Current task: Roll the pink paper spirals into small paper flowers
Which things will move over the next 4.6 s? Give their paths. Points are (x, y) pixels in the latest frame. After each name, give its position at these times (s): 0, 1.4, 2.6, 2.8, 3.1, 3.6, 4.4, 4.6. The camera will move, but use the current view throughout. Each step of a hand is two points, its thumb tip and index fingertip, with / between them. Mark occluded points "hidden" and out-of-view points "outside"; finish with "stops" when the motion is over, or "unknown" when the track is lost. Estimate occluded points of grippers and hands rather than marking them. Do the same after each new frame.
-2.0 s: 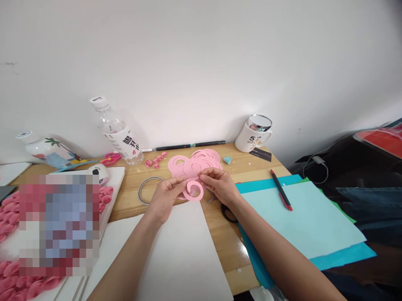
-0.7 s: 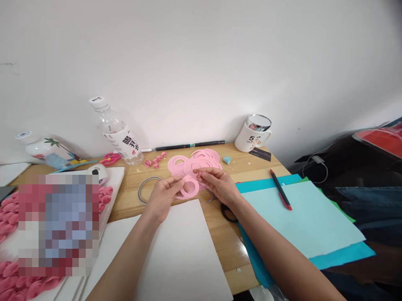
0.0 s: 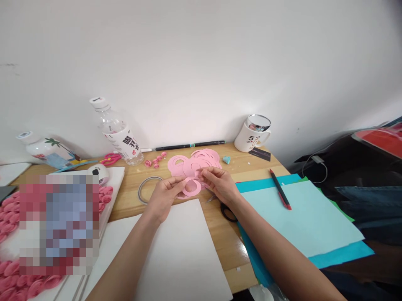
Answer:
pink paper spiral: (191, 185) (192, 186) (196, 188) (196, 188) (197, 187) (195, 184) (197, 187) (199, 189)
left hand: (191, 182)/(193, 181) (192, 182)/(194, 182) (195, 184)/(196, 188) (195, 184)/(194, 188) (197, 187)/(195, 186) (194, 185)/(192, 184) (197, 188)/(195, 185) (199, 189)/(197, 186)
right hand: (203, 173)/(202, 173) (201, 177)/(200, 173) (198, 182)/(199, 178) (198, 181)/(199, 178) (198, 182)/(201, 178) (200, 176)/(197, 173) (198, 182)/(197, 178) (196, 185)/(198, 181)

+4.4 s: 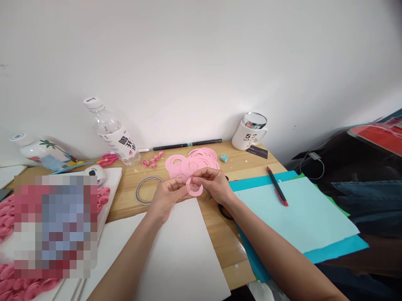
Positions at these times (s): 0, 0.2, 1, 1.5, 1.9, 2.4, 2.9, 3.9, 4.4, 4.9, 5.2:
pink paper spiral: (194, 186) (195, 188) (193, 187) (189, 185) (186, 183) (190, 185) (191, 189) (188, 182) stops
left hand: (194, 187)/(192, 184) (195, 188)/(193, 185) (193, 184)/(195, 187) (190, 182)/(188, 185) (186, 180)/(184, 182) (196, 190)/(189, 182) (199, 190)/(193, 191) (187, 180)/(185, 179) stops
right hand: (194, 181)/(194, 177) (192, 184)/(194, 181) (192, 188)/(194, 183) (189, 188)/(191, 182) (192, 183)/(192, 178) (194, 182)/(196, 168) (191, 185)/(192, 172) (192, 186)/(188, 188) (193, 179)/(191, 182) stops

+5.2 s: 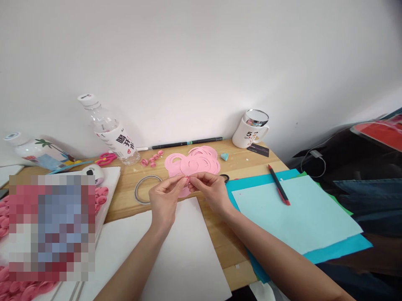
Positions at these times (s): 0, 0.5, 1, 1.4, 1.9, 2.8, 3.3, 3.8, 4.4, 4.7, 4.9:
left hand: (188, 180)/(185, 176) (189, 181)/(187, 177) (192, 183)/(191, 179) (191, 185)/(186, 169) (192, 185)/(183, 169) (194, 184)/(184, 169) (190, 182)/(182, 168) (189, 184)/(180, 166) (191, 184)/(190, 179) stops
right hand: (191, 178)/(189, 180) (191, 180)/(190, 181) (193, 182)/(192, 184) (193, 182)/(193, 185) (192, 182)/(193, 185) (191, 184)/(192, 188) (191, 185)/(191, 188) (190, 186)/(191, 190) (192, 184)/(192, 187) stops

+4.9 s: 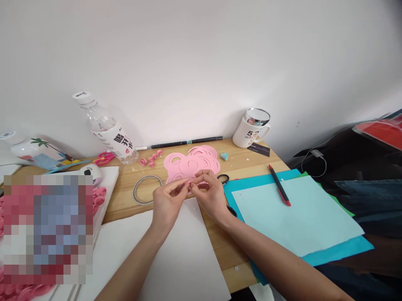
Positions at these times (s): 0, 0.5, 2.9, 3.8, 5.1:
pink paper spiral: (190, 183) (173, 174) (146, 166) (146, 167) (160, 178)
thin roll of tape: (148, 190) (148, 190) (156, 180) (156, 182) (159, 188)
black-handled scissors: (222, 199) (222, 199) hidden (177, 187) (220, 199)
left hand: (191, 185)/(191, 180) (174, 175)/(172, 171) (149, 169)/(148, 164) (148, 169)/(147, 164) (159, 179)/(164, 181)

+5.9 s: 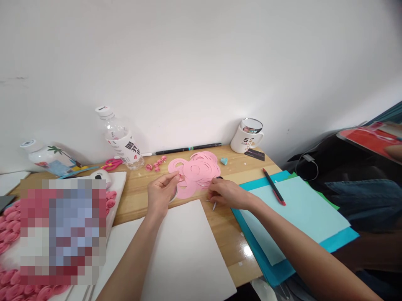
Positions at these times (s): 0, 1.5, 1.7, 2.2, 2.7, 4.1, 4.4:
pink paper spiral: (180, 177) (187, 177) (187, 178) (189, 179) (190, 181) (190, 186) (185, 180)
left hand: (182, 176)/(180, 173) (187, 179)/(185, 174) (186, 177)/(184, 173) (190, 180)/(188, 176) (191, 182)/(188, 177) (191, 185)/(191, 183) (186, 181)/(184, 177)
right hand: (214, 199)/(213, 200) (189, 183)/(191, 179) (189, 184)/(192, 179) (192, 182)/(194, 181) (192, 181)/(193, 183) (192, 186)/(191, 189) (196, 179)/(196, 184)

